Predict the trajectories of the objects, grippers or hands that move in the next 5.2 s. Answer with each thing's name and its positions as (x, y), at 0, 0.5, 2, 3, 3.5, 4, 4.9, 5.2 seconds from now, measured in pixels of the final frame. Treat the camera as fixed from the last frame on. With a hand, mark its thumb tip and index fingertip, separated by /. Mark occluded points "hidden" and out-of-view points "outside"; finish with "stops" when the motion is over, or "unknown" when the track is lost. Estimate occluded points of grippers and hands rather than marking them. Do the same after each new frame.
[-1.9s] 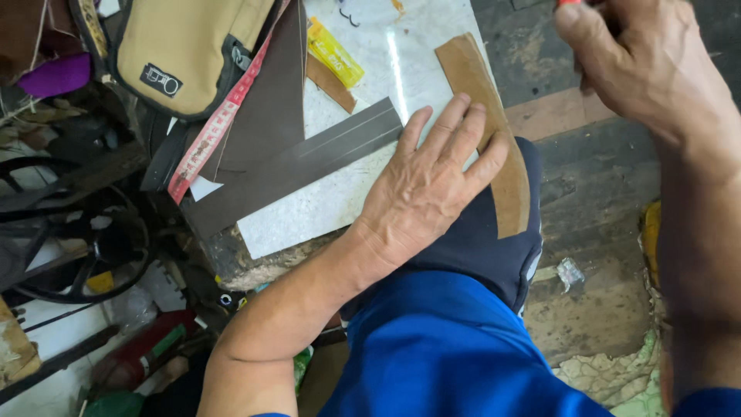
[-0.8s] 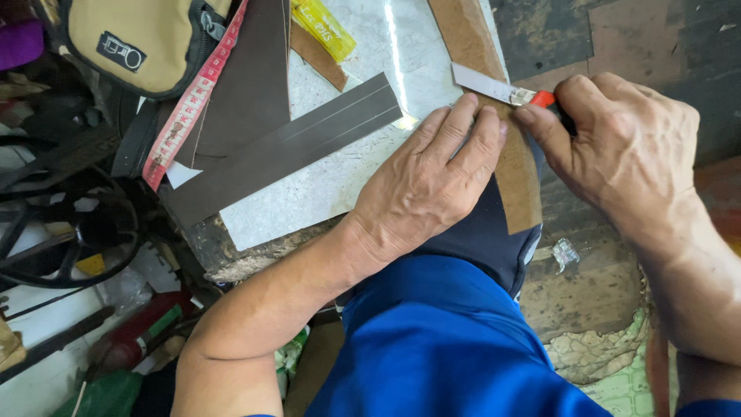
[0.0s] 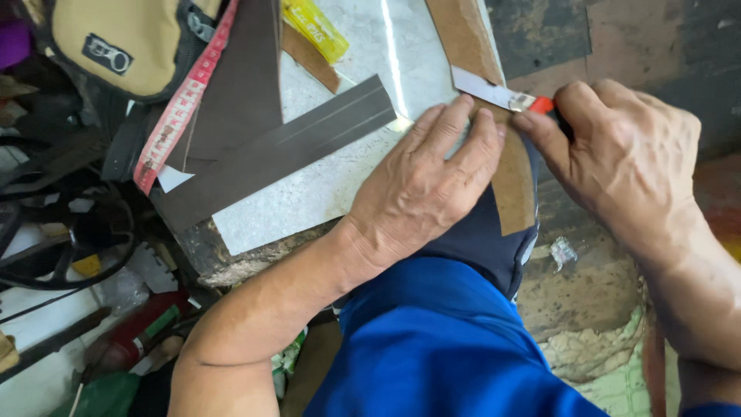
tan leather strip: (489, 104) (487, 101) (488, 94) (491, 97) (493, 87) (481, 76) stops
red and black utility knife: (540, 104) (530, 71) (537, 74) (533, 18) (532, 55) outside (544, 106) (538, 101)
left hand: (478, 131)/(498, 119) (478, 132)/(497, 121) (471, 129)/(495, 127) (469, 131)/(496, 125) (474, 133)/(496, 124) (471, 188)/(491, 82) (489, 143)/(505, 121) (489, 139)/(503, 123)
right hand: (519, 110)/(577, 126) (506, 78)/(572, 94) (513, 81)/(579, 100) (511, 29)/(583, 50) (507, 61)/(580, 75) (551, 14)/(604, 54) (521, 120)/(584, 128) (515, 115)/(579, 125)

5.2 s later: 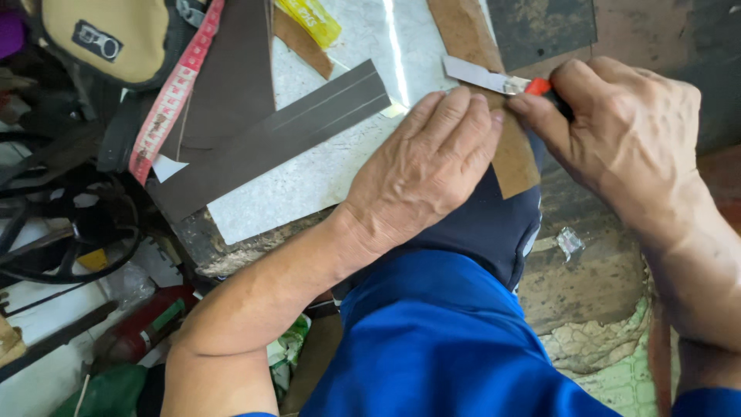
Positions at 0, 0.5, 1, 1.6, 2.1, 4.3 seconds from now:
red and black utility knife: (536, 87) (545, 93) (529, 69) (536, 68) (521, 53) hidden
left hand: (483, 125)/(497, 108) (477, 120)/(499, 107) (477, 119)/(496, 106) (478, 114)/(498, 107) (473, 110)/(498, 108) (464, 116)/(496, 105)
right hand: (512, 102)/(578, 110) (517, 102)/(586, 109) (503, 84)/(575, 94) (506, 79)/(578, 92) (498, 65)/(573, 79) unknown

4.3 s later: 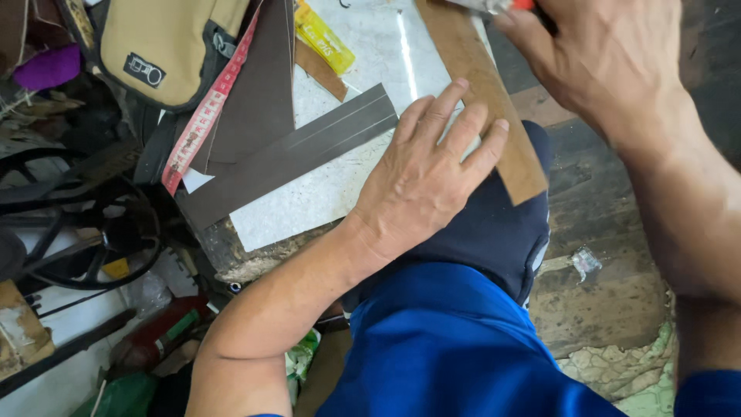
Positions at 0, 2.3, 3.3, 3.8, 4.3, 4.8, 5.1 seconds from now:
tan leather strip: (480, 81) (448, 76) (485, 98) (475, 90) stops
red and black utility knife: hidden hidden (559, 140) (554, 142) (555, 140) (542, 129) (535, 121)
left hand: (469, 133)/(498, 123) (451, 190)/(471, 143) (484, 174)/(506, 145) (487, 170)/(507, 148) (485, 165)/(503, 146) (494, 160)/(501, 146) (488, 160)/(501, 148)

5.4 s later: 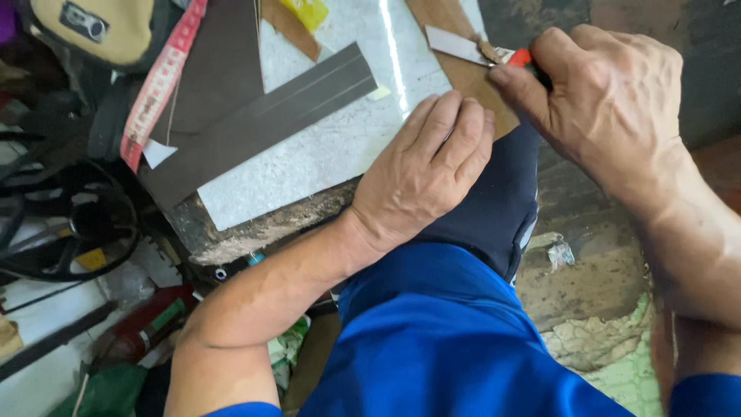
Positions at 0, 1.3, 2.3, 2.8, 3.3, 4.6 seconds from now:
tan leather strip: (454, 37) (452, 22) (448, 11) outside (440, 0) (426, 33)
red and black utility knife: (519, 58) (530, 74) (512, 39) (527, 38) (520, 47) outside
left hand: (473, 121)/(490, 112) (479, 124)/(490, 110) (458, 111)/(483, 75) (457, 98)/(477, 77) (460, 92)/(476, 79) (450, 122)/(480, 90)
right hand: (494, 71)/(568, 87) (499, 84)/(566, 87) (488, 55)/(561, 65) (503, 50)/(574, 67) (493, 56)/(556, 63) outside/(590, 47)

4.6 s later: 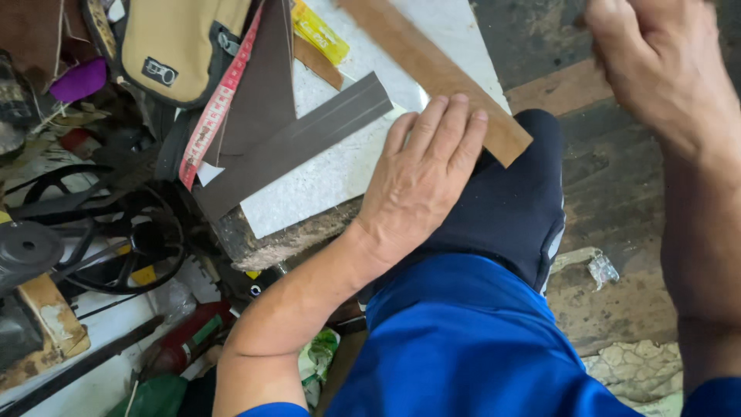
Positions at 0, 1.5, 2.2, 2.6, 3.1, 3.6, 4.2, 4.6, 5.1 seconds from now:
tan leather strip: (431, 67) (376, 136) (397, 157) (392, 155) (394, 154) (402, 148) (403, 163) (401, 156) (400, 153)
red and black utility knife: (591, 16) (608, 30) (521, 108) (512, 102) (517, 104) (509, 85) (510, 98) (528, 101) (529, 101)
left hand: (457, 141)/(481, 112) (411, 125)/(403, 130) (474, 160)/(444, 113) (441, 140)/(445, 114) (443, 136)/(448, 113) (440, 140)/(449, 114) (447, 146)/(452, 114) (455, 130)/(460, 98) (454, 128)/(462, 98)
right hand: (605, 6)/(585, 68) (566, 70)/(569, 50) (502, 115)/(561, 121) (493, 109)/(553, 121) (497, 106)/(557, 117) (490, 94)/(557, 111) (493, 104)/(556, 116) (505, 109)/(567, 119) (505, 108)/(569, 120)

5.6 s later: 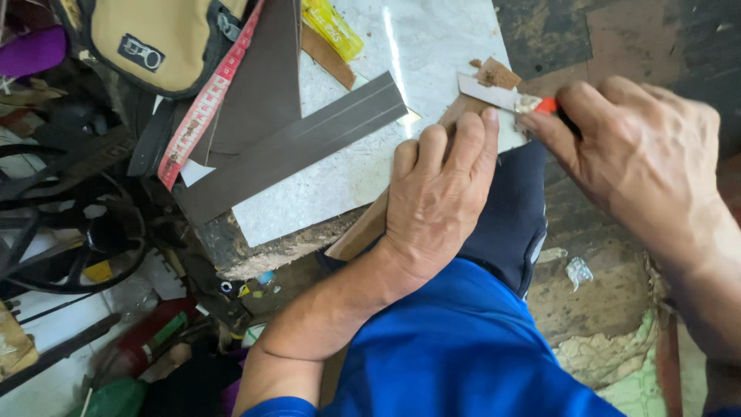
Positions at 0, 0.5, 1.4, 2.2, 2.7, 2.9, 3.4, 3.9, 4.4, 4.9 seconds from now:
tan leather strip: (421, 160) (428, 160) (428, 159) (430, 156) (426, 155) (425, 156) (425, 160) (430, 158) (428, 163) (496, 127)
red and black utility knife: (545, 105) (535, 92) (541, 80) (570, 90) (562, 69) (570, 81) (564, 82) outside (562, 24) (560, 55)
left hand: (485, 131)/(495, 108) (482, 134)/(496, 109) (481, 130)/(498, 101) (481, 124)/(506, 90) (485, 126)/(507, 88) (483, 127)/(507, 88) (483, 134)/(509, 92) (467, 132)/(510, 94) (486, 185)/(482, 144) (471, 170)/(494, 143)
right hand: (521, 112)/(582, 126) (512, 103)/(575, 116) (516, 92)/(588, 104) (543, 105)/(594, 96) (540, 89)/(586, 76) (552, 99)/(580, 75) (546, 103)/(583, 79) (512, 17)/(573, 15) (506, 73)/(522, 80) outside/(583, 45)

